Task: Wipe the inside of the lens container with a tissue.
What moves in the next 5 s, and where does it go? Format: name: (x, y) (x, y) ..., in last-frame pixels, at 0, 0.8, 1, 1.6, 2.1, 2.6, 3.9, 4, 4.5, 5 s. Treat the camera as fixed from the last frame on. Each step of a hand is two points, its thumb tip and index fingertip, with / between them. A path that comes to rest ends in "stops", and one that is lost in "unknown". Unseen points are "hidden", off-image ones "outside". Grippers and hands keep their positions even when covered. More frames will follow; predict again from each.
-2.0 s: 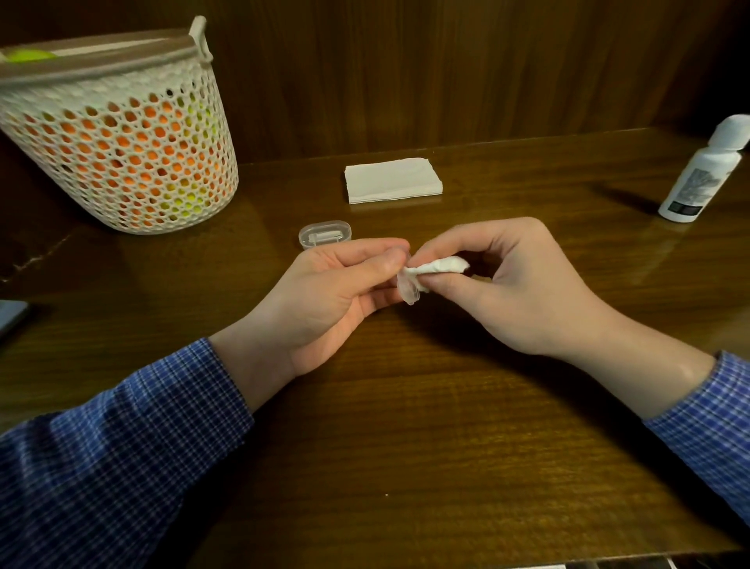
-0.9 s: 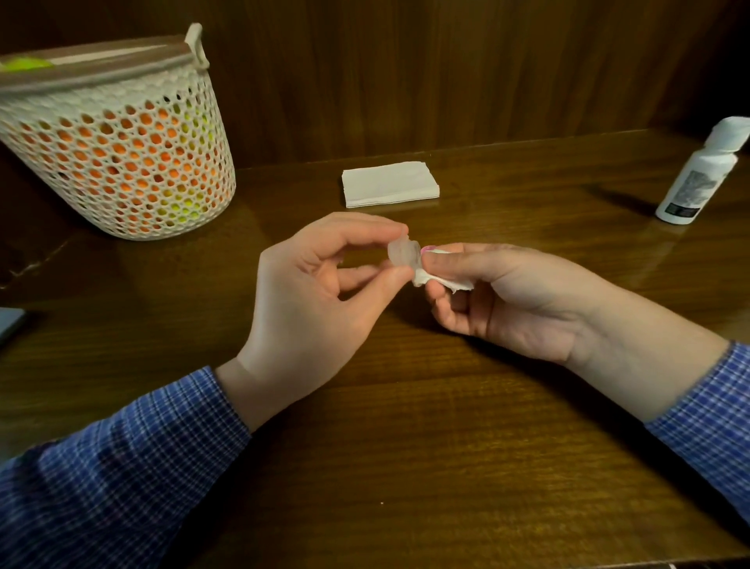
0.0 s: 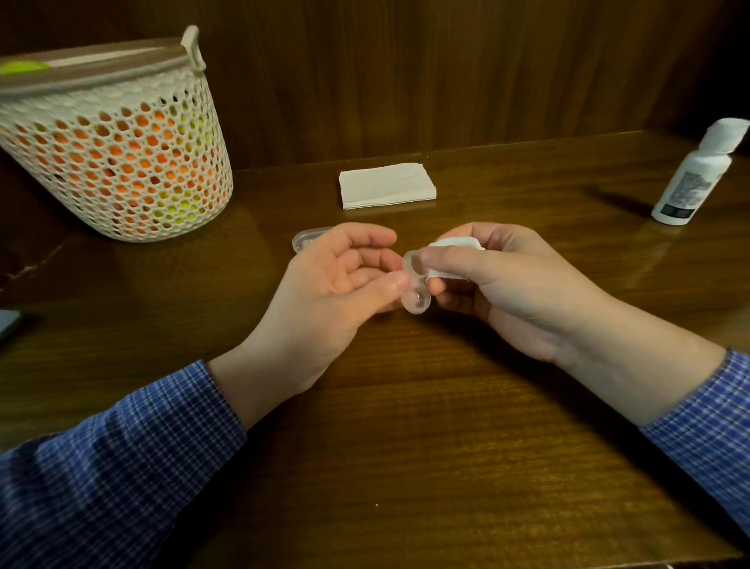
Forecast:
crumpled white tissue: (454, 251) (443, 265) (443, 276) (483, 243) (471, 261) (477, 261) (435, 255) (437, 257) (439, 263) (444, 253)
clear two-well lens container: (416, 283) (414, 293) (412, 292) (374, 278) (361, 276) (361, 276) hidden hidden hidden hidden
pink lens container cap: hidden hidden (450, 252) (450, 252) (449, 283) (479, 373) (405, 268) (407, 271) (417, 286) (411, 266)
left hand: (396, 283)/(396, 239) (406, 284)/(420, 261) (405, 282)/(415, 245) (372, 285)/(368, 264) (372, 279)/(359, 248) (448, 354)/(457, 302) (414, 296)/(418, 252) (414, 297)/(423, 257) (402, 285)/(436, 291) (407, 287)/(418, 257)
right hand: (415, 256)/(414, 253) (414, 265)/(407, 266) (415, 271)/(408, 268) (457, 232)/(462, 236) (442, 260)/(445, 267) (445, 257)/(450, 266) (410, 262)/(421, 257) (410, 266)/(425, 263) (412, 269)/(408, 257) (412, 251)/(414, 263)

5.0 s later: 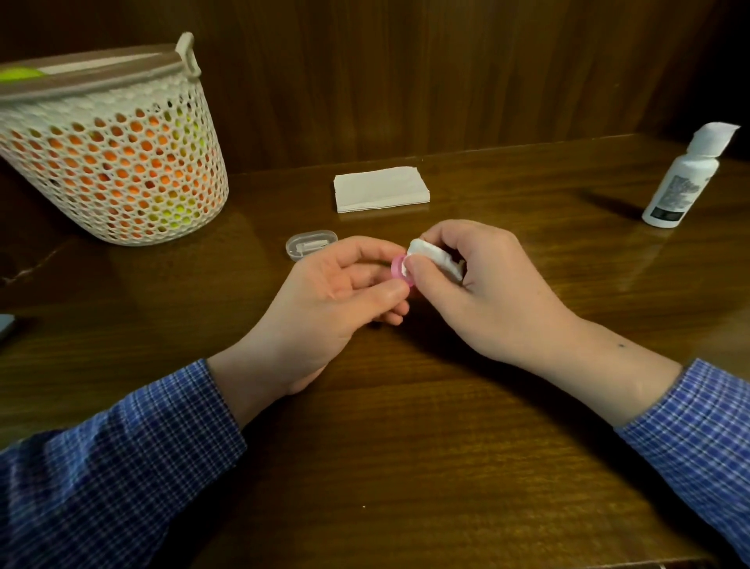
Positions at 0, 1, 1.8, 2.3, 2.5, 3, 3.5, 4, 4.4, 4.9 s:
crumpled white tissue: (434, 257) (437, 256) (427, 263) (431, 247) (431, 272) (429, 268) (443, 249) (459, 241) (451, 247) (449, 247)
pink lens container cap: (401, 270) (403, 269) (406, 289) (404, 271) (402, 272) (395, 270) (388, 267) (359, 298) (374, 293) (367, 294)
left hand: (396, 290)/(408, 261) (400, 293)/(409, 258) (390, 269)/(420, 305) (395, 280)/(417, 268) (399, 284)/(414, 269) (397, 291)/(421, 287) (391, 280)/(397, 269) (351, 302)/(353, 282) (386, 303)/(384, 259) (383, 300)/(399, 257)
right hand: (401, 255)/(404, 267) (400, 254)/(402, 268) (400, 266)/(394, 269) (400, 255)/(415, 256) (401, 289)/(413, 286) (403, 288)/(416, 283) (411, 253)/(423, 258) (435, 235)/(434, 235) (427, 242)/(424, 240) (428, 243)/(424, 241)

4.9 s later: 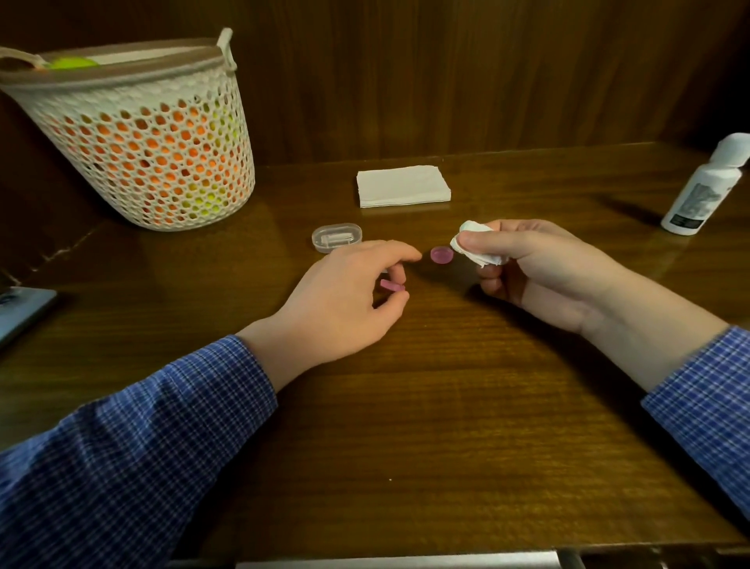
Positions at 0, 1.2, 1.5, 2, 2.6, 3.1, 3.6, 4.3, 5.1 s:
crumpled white tissue: (475, 243) (469, 242) (462, 246) (457, 251) (459, 257) (443, 283) (451, 245) (447, 252) (447, 254)
pink lens container cap: (391, 285) (378, 281) (384, 282) (378, 276) hidden hidden hidden hidden hidden
pink lens container cap: (441, 255) (441, 255) (441, 255) (434, 267) (422, 305) (413, 297) (421, 261) (428, 279) (423, 280)
left hand: (407, 291)/(424, 251) (377, 289)/(388, 265) (404, 281)/(397, 254) (398, 280)/(401, 254) (413, 308)/(414, 274) (428, 306)/(430, 294) (420, 283)/(429, 247) (416, 276)/(442, 285) (417, 266)/(440, 287)
right hand: (455, 237)/(449, 237) (449, 233)/(459, 236) (437, 238)/(450, 239) (433, 242)/(444, 245) (434, 254)/(441, 260) (421, 288)/(427, 284) (422, 257)/(431, 245) (422, 258)/(414, 253) (420, 259)/(417, 257)

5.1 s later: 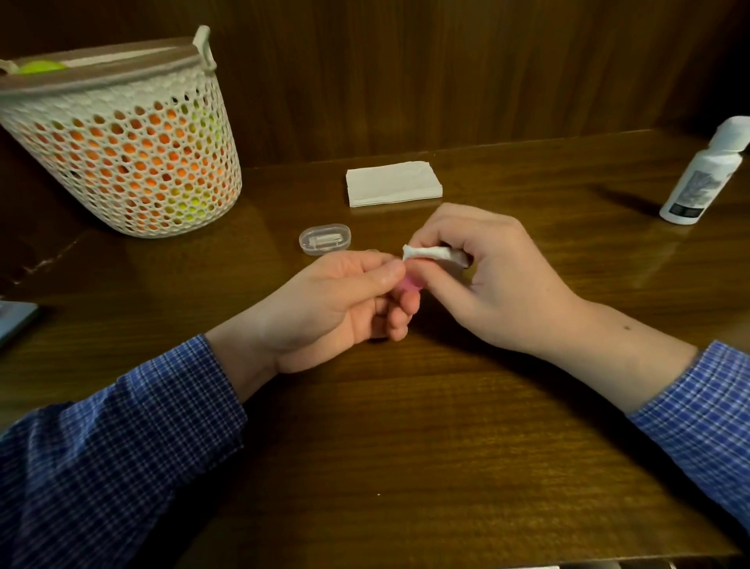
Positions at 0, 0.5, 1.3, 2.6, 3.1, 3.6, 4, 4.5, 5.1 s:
crumpled white tissue: (435, 253) (441, 244) (438, 244) (423, 265) (426, 262) (428, 271) (423, 265) (425, 260) (433, 249)
pink lens container cap: (410, 282) (409, 257) (410, 259) (409, 277) (410, 264) (414, 288) (410, 263) (407, 264) (391, 274)
left hand: (403, 268)/(428, 289) (399, 267)/(420, 258) (396, 262)/(423, 261) (403, 263)/(422, 280) (413, 282)/(421, 250) (406, 277)/(427, 286) (411, 282)/(416, 242) (413, 278)/(405, 244) (398, 276)/(402, 263)
right hand: (407, 260)/(404, 258) (407, 241)/(414, 255) (408, 241)/(416, 259) (406, 279)/(415, 271) (410, 271)/(427, 273) (416, 286)/(418, 270) (409, 271)/(397, 273) (402, 272)/(397, 279) (415, 251)/(417, 247)

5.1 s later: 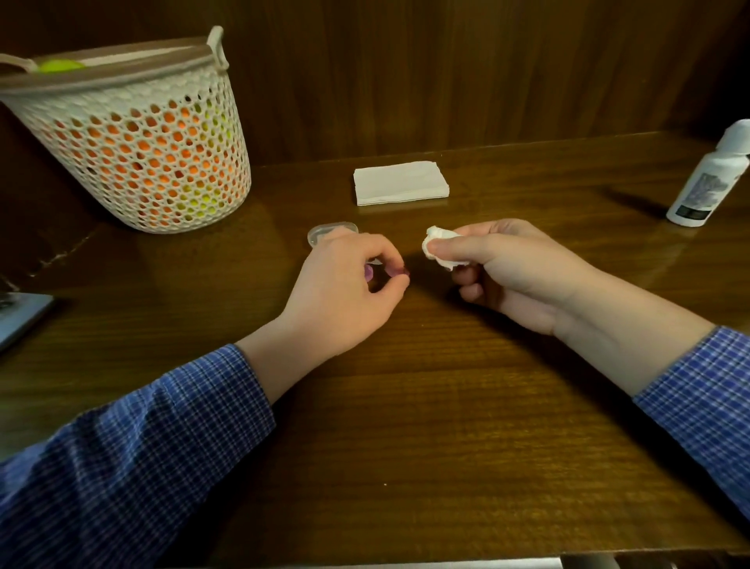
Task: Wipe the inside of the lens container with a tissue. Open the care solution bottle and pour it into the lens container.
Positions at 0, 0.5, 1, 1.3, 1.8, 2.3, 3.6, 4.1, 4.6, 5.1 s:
crumpled white tissue: (442, 246) (443, 245) (443, 245) (441, 245) (416, 249) (374, 205) stops
white care solution bottle: (710, 182) (710, 182) (710, 182) (710, 182) (710, 182) (710, 182) (615, 187) (424, 240) (414, 269) (415, 269)
left hand: (405, 273)/(409, 261) (399, 263)/(402, 240) (405, 257)/(385, 219) (395, 250)/(389, 223) (392, 235)/(404, 251) (331, 217)/(340, 209) (585, 208)/(579, 177) (399, 181)/(415, 176) (378, 209)/(411, 225) (376, 211)/(413, 227)
right hand: (422, 249)/(424, 245) (423, 245)/(427, 241) (422, 244)/(425, 241) (420, 245)/(423, 244) (416, 256)/(411, 251) (387, 205)/(389, 200) (594, 183)/(619, 165) (383, 260)/(385, 231) (369, 287)/(376, 272) (374, 290)/(381, 276)

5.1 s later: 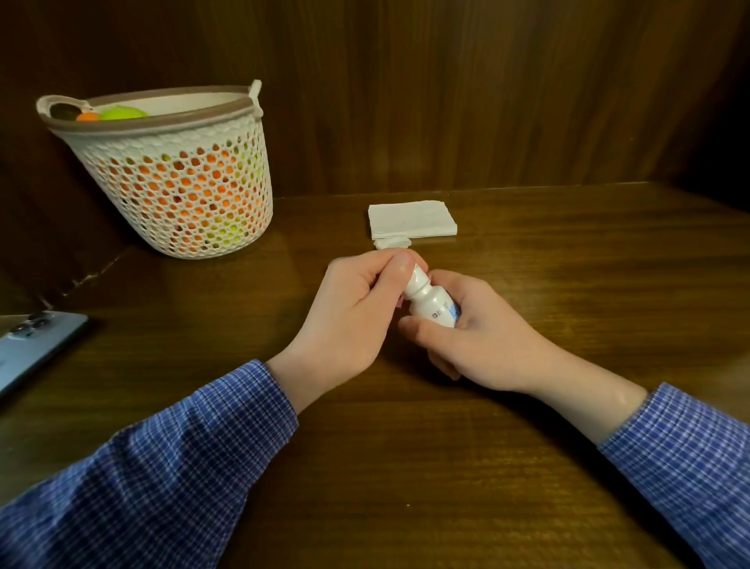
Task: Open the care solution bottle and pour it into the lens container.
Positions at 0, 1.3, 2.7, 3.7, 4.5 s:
white care solution bottle: (434, 305) (464, 270) (435, 241) (440, 245) (426, 240)
left hand: (402, 253)/(435, 269) (405, 251)/(422, 243) (391, 307)/(380, 265) (358, 290)/(359, 267) (369, 287)/(375, 259)
right hand: (396, 323)/(403, 310) (462, 259)/(426, 244) (417, 228)/(421, 239) (431, 222)/(431, 235) (412, 218)/(414, 234)

